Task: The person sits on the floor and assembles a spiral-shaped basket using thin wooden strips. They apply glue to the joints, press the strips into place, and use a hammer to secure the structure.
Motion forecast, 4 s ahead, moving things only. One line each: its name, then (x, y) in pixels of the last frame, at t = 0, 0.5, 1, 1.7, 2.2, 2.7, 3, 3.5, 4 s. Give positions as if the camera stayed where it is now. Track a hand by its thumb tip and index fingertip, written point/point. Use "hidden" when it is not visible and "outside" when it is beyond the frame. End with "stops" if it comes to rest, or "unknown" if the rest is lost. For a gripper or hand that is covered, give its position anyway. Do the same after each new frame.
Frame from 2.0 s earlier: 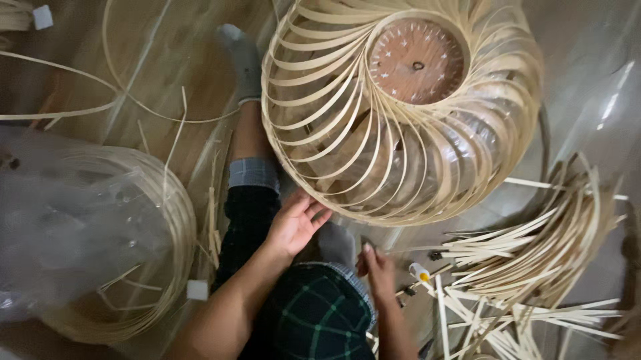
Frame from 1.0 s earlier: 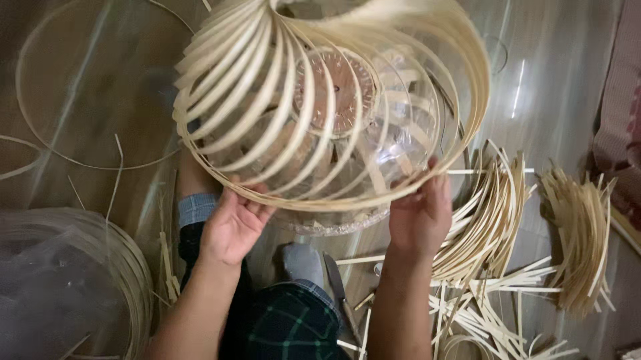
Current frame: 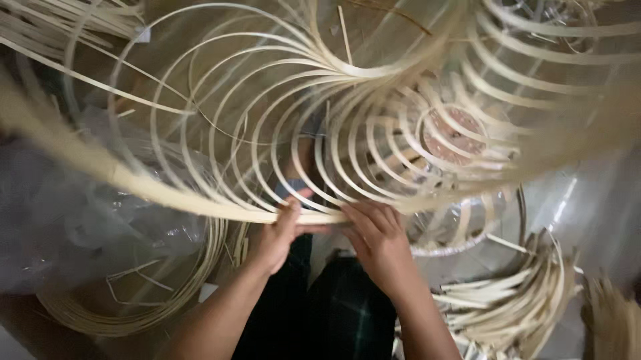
spiral bamboo strip basket: (351, 90) (436, 108) (428, 126) (427, 117) (429, 123) (431, 125) (421, 122) (392, 99) (412, 103)
left hand: (291, 200)/(311, 191) (335, 224)/(347, 226) (332, 229)/(338, 238) (332, 236)/(338, 236) (336, 237)/(342, 231) (300, 207)/(307, 186) (305, 211)/(309, 188) (226, 152)/(212, 127) (283, 212)/(290, 189)
right hand: (344, 228)/(345, 203) (379, 262)/(378, 251) (381, 262)/(380, 256) (536, 313)/(537, 309) (468, 267)/(466, 260) (570, 291)/(571, 278) (535, 274)/(561, 266) (455, 250)/(482, 238) (328, 267)/(337, 243)

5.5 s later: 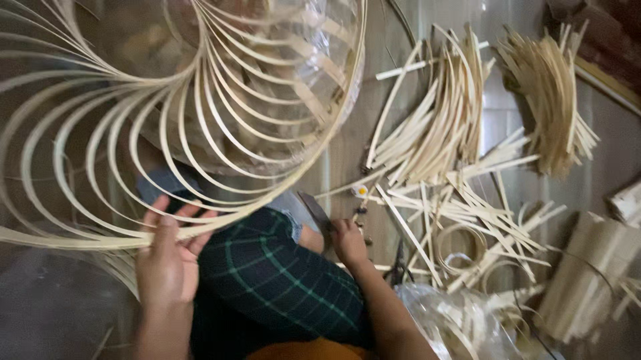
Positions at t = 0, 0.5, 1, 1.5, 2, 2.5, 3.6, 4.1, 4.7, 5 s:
spiral bamboo strip basket: (165, 90) (155, 71) (151, 100) (162, 109) (164, 106) (155, 102) (154, 119) (148, 114) (171, 90) (153, 90)
dark-handled knife: (322, 220) (346, 231) (298, 227) (313, 212) (306, 232) (308, 218) (297, 229) (336, 232) (360, 171) (293, 228)
left hand: (166, 216)/(165, 198) (189, 215)/(165, 192) (208, 240)/(160, 210) (210, 245)/(165, 213) (208, 245)/(159, 213) (208, 243)/(163, 208) (206, 249)/(156, 219) (205, 248)/(160, 218) (187, 240)/(213, 213) (216, 233)/(227, 201)
right hand: (335, 232)/(336, 222) (336, 236)/(342, 225) (296, 238)/(310, 196) (303, 224)/(311, 196) (302, 242)/(317, 203) (302, 227)/(311, 207) (289, 234)/(295, 211) (342, 177)/(347, 161) (356, 154)/(369, 119) (304, 232)/(304, 202)

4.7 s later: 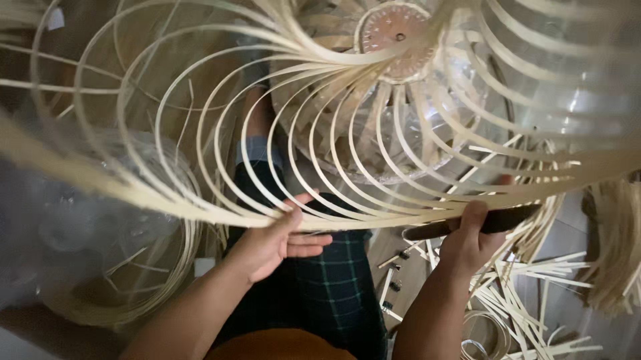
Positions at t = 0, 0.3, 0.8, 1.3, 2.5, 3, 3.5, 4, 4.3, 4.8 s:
spiral bamboo strip basket: (346, 80) (334, 74) (300, 60) (297, 52) (322, 41) (312, 55) (311, 57) (296, 67) (301, 70) (288, 72)
dark-handled knife: (471, 222) (386, 243) (374, 234) (444, 257) (442, 242) (385, 225) (398, 217) (352, 233) (391, 211) (391, 215)
left hand: (295, 208)/(312, 194) (324, 215)/(333, 190) (339, 223)/(348, 197) (343, 219)/(349, 191) (323, 197)/(328, 168) (330, 207)/(325, 172) (335, 207)/(325, 170) (332, 206)/(322, 172) (334, 211)/(322, 177) (333, 211)/(322, 178)
right hand: (477, 205)/(503, 179) (393, 251)/(408, 224) (373, 244)/(388, 225) (457, 237)/(471, 210) (481, 214)/(470, 182) (383, 233)/(398, 207) (387, 225)/(402, 211) (346, 240)/(359, 218) (377, 223)/(393, 204) (390, 224)/(401, 202)

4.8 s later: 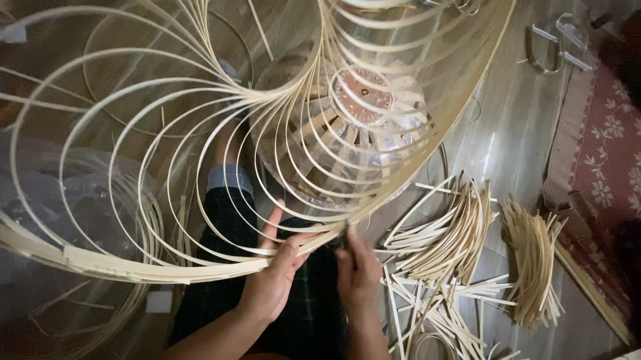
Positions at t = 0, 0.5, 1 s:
spiral bamboo strip basket: (250, 105) (256, 84) (294, 81)
dark-handled knife: (346, 241) (419, 301) (400, 254)
left hand: (292, 239)/(280, 206) (302, 238)/(291, 207) (283, 253)/(288, 229)
right hand: (344, 250)/(355, 229) (458, 263)/(473, 247) (415, 225)/(411, 220)

